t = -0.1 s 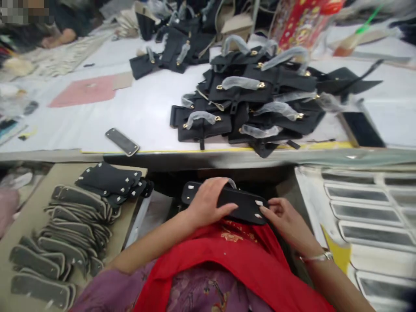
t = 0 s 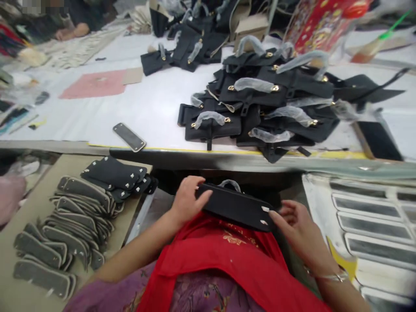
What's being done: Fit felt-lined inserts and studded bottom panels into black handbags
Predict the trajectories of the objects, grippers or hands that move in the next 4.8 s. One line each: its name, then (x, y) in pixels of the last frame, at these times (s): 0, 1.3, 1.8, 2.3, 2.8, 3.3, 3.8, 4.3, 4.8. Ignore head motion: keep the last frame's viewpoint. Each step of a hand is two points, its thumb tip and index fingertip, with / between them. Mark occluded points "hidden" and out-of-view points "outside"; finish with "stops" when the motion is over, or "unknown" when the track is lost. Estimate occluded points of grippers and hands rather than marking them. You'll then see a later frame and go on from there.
black handbag with studded bottom panel: (234, 206) (223, 199) (218, 198) (225, 201) (227, 202) (227, 208) (225, 208) (226, 208) (223, 202)
left hand: (211, 191)/(207, 181) (188, 189)/(182, 194) (188, 188)/(185, 184) (217, 220)/(221, 185) (218, 217)/(221, 188) (217, 203)/(221, 190) (193, 196)/(200, 183) (190, 198)/(195, 183) (190, 191)/(194, 180)
right hand: (273, 210)/(282, 201) (191, 204)/(194, 181) (224, 209)/(232, 179) (230, 219)/(239, 188) (233, 222)/(237, 191) (242, 201)/(239, 198) (258, 214)/(256, 202) (259, 217)/(259, 202) (236, 199)/(234, 191)

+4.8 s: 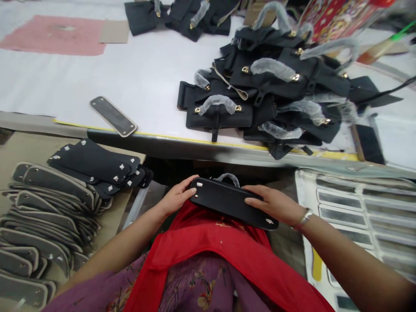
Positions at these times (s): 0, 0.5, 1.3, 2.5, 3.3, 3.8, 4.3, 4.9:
black handbag with studded bottom panel: (233, 202) (233, 198) (236, 201) (245, 202) (256, 202) (182, 177) (102, 216) (159, 215)
left hand: (196, 189)/(199, 176) (195, 187)/(197, 176) (229, 191)/(226, 181) (243, 229)/(252, 187) (256, 225)/(274, 186) (160, 171)/(158, 151) (49, 203)/(71, 183) (101, 229)/(93, 165)
right hand: (247, 200)/(242, 189) (199, 179)/(205, 180) (251, 202)/(255, 188) (270, 204)/(256, 203) (264, 212)/(258, 210) (298, 200)/(288, 187) (114, 266)/(132, 207) (154, 267)/(184, 248)

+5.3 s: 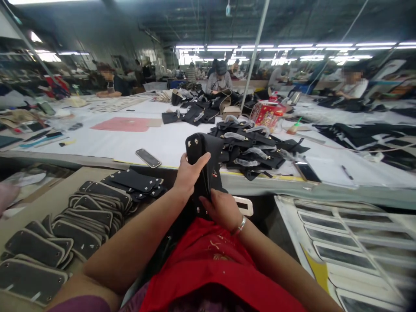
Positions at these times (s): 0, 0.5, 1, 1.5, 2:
black handbag with studded bottom panel: (204, 172) (231, 174) (229, 177) stops
left hand: (205, 153)/(197, 153) (226, 202)/(215, 200) (229, 198)/(222, 204) (225, 192)/(219, 200) (221, 196)/(216, 204)
right hand: (202, 198)/(209, 201) (233, 193)/(230, 197) (234, 193)/(229, 196) (236, 200)/(231, 208) (231, 201)/(226, 212)

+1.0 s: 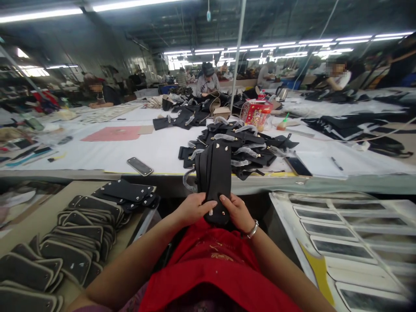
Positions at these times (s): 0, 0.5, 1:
left hand: (215, 202)/(210, 208) (211, 196)/(206, 204) (207, 200)/(204, 209)
right hand: (220, 196)/(217, 199) (221, 203)/(218, 211) (217, 204)/(214, 216)

